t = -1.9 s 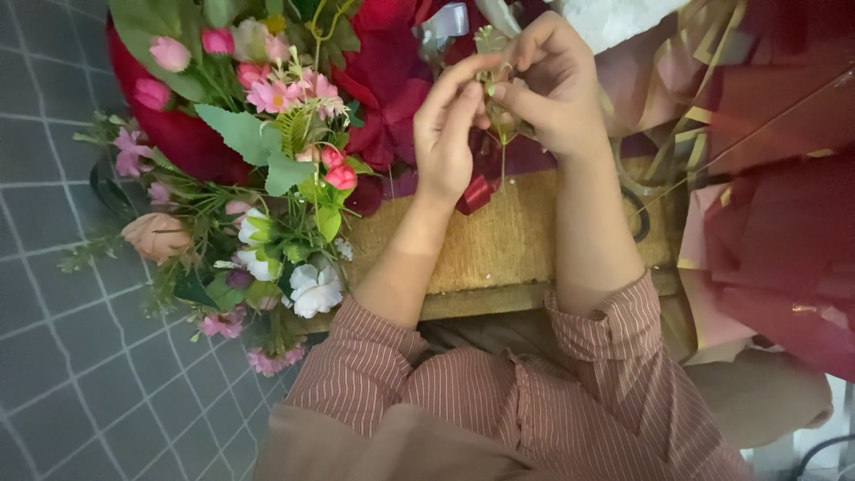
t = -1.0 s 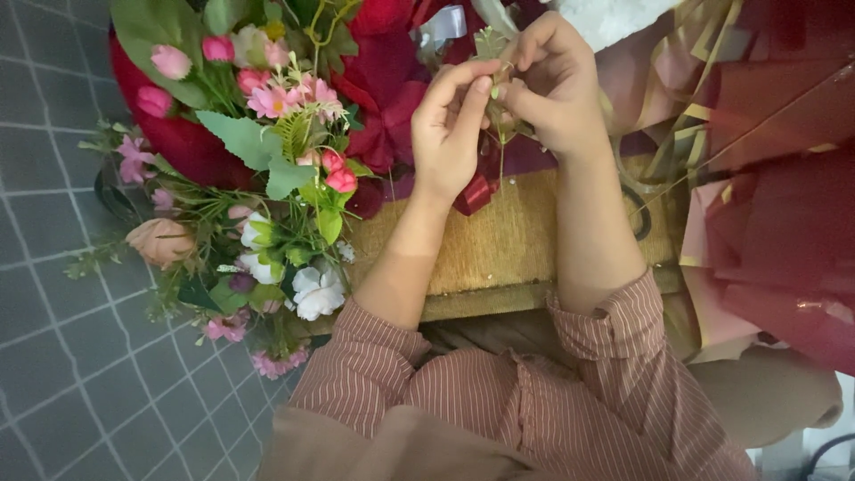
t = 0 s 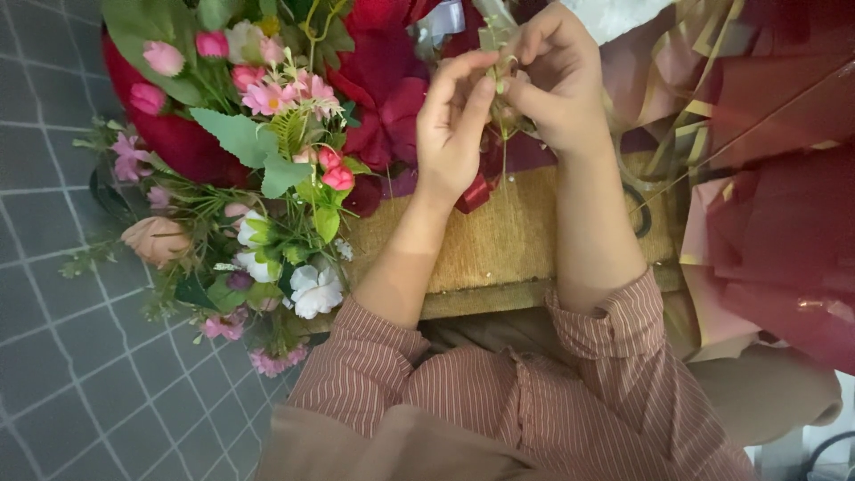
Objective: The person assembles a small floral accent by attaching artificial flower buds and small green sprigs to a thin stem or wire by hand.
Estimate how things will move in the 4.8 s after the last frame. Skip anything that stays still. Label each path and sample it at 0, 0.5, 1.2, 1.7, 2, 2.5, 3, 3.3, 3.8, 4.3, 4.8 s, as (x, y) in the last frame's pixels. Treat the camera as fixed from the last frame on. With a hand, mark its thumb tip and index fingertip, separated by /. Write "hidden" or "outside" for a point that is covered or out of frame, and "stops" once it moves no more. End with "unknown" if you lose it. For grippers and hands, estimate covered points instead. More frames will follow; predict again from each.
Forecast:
small artificial sprig with pale green buds: (504, 92) (495, 97) (502, 98) (501, 98) (496, 99) (497, 102) (503, 92) (503, 99) (491, 103) (502, 96) (500, 93)
left hand: (487, 82)/(493, 57) (477, 78)/(487, 65) (473, 89)/(492, 71) (486, 84)/(493, 67) (477, 83)/(488, 74) (474, 80)/(489, 74) (482, 87)/(498, 61) (484, 85)/(495, 67) (463, 79)/(481, 89) (482, 90)/(492, 71) (477, 87)/(492, 81)
right hand: (494, 74)/(530, 59) (488, 82)/(522, 63) (496, 80)/(530, 62) (494, 76)/(527, 64) (491, 88)/(524, 67) (488, 91)/(521, 68) (493, 80)/(529, 62) (492, 84)/(527, 67) (487, 101)/(507, 77) (491, 88)/(524, 68) (495, 93)/(519, 70)

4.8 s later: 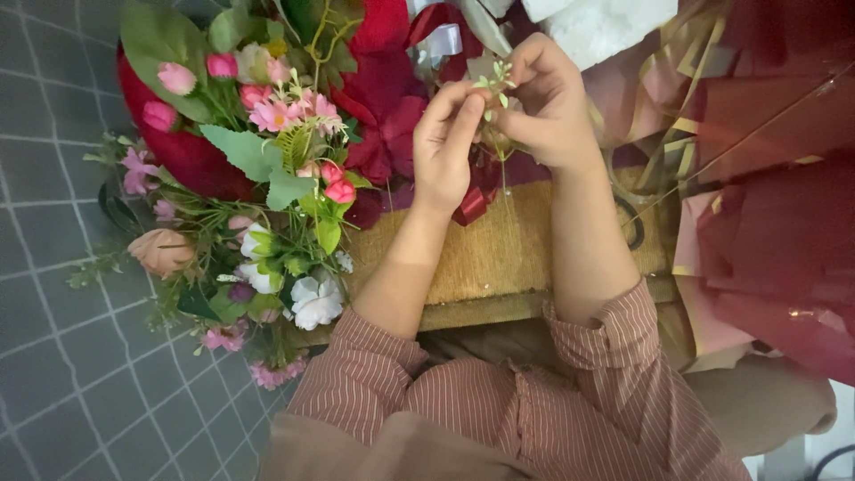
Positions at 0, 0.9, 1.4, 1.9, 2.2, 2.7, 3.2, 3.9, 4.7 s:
small artificial sprig with pale green buds: (496, 107) (494, 106) (493, 105) (494, 103) (499, 93) (506, 85) (502, 90) stops
left hand: (474, 102)/(488, 96) (475, 106)/(479, 79) (474, 104)/(481, 74) (473, 109)/(480, 87) (474, 106)/(476, 82) (496, 115)/(480, 101) (498, 113)/(499, 93) (494, 115)/(490, 127) (484, 110)/(487, 123)
right hand: (491, 107)/(513, 86) (487, 98)/(520, 80) (486, 100)/(521, 84) (497, 83)/(531, 76) (498, 78)/(538, 67) (504, 71)/(542, 63) (510, 71)/(540, 61) (537, 56)/(535, 42) (514, 67)/(517, 56)

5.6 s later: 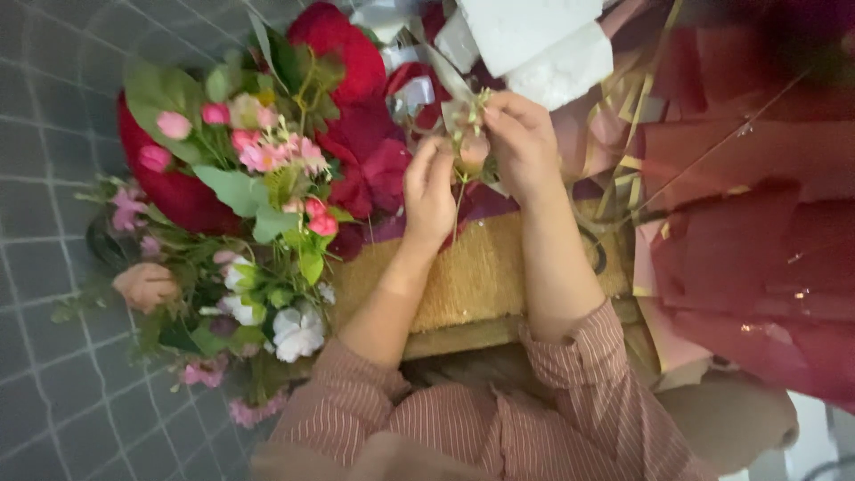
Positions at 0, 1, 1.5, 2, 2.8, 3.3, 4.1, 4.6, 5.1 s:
small artificial sprig with pale green buds: (466, 134) (477, 146) (480, 150) (481, 151) (480, 155) (479, 154) (478, 151) (477, 158) (476, 159)
left hand: (449, 148)/(460, 155) (462, 153)/(465, 171) (462, 152)/(470, 170) (460, 158)/(469, 172) (459, 158)/(468, 174) (457, 155)/(466, 172) (458, 150)/(466, 171) (456, 157)/(467, 175) (456, 156)/(465, 179)
right hand: (484, 110)/(474, 117) (494, 128)/(485, 125) (494, 132)/(486, 138) (498, 137)/(490, 141) stops

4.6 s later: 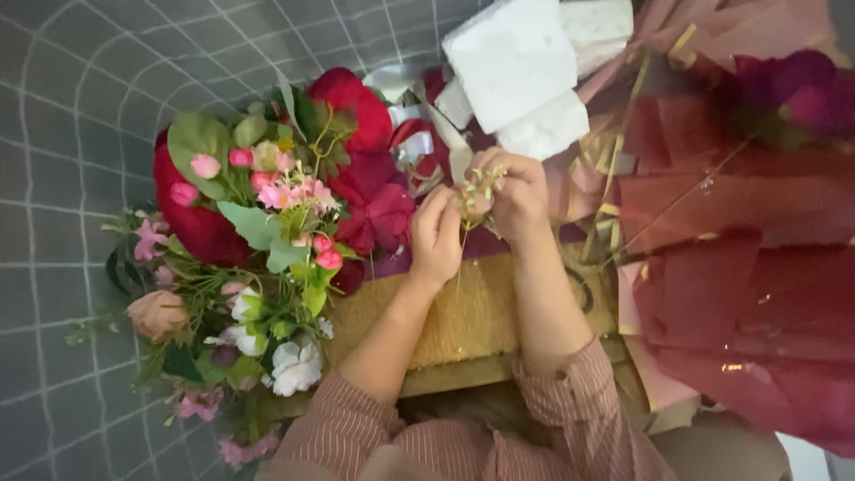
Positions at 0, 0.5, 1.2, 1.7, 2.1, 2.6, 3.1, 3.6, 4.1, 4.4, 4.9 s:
small artificial sprig with pale green buds: (474, 199) (473, 200) (474, 197) (474, 201) (475, 197) (479, 200) (480, 200) (472, 201) (483, 201) (465, 216) (448, 227)
left hand: (455, 198)/(465, 214) (455, 197)/(463, 217) (457, 197)/(463, 216) (456, 200)/(465, 219) (459, 196)/(468, 212) (463, 200)/(467, 215) (466, 201)/(467, 217) (455, 200)/(467, 213) (453, 203)/(450, 187) (455, 230)/(462, 223) (434, 220)/(449, 227)
right hand: (493, 185)/(485, 188) (489, 185)/(484, 190) (488, 182)/(483, 188) (493, 182)/(486, 189) (490, 178)/(483, 183) (494, 179)/(487, 186) (490, 180)/(485, 187) (479, 191)/(485, 194) (491, 185)/(495, 196) (472, 206)/(469, 215) (446, 217)/(449, 224)

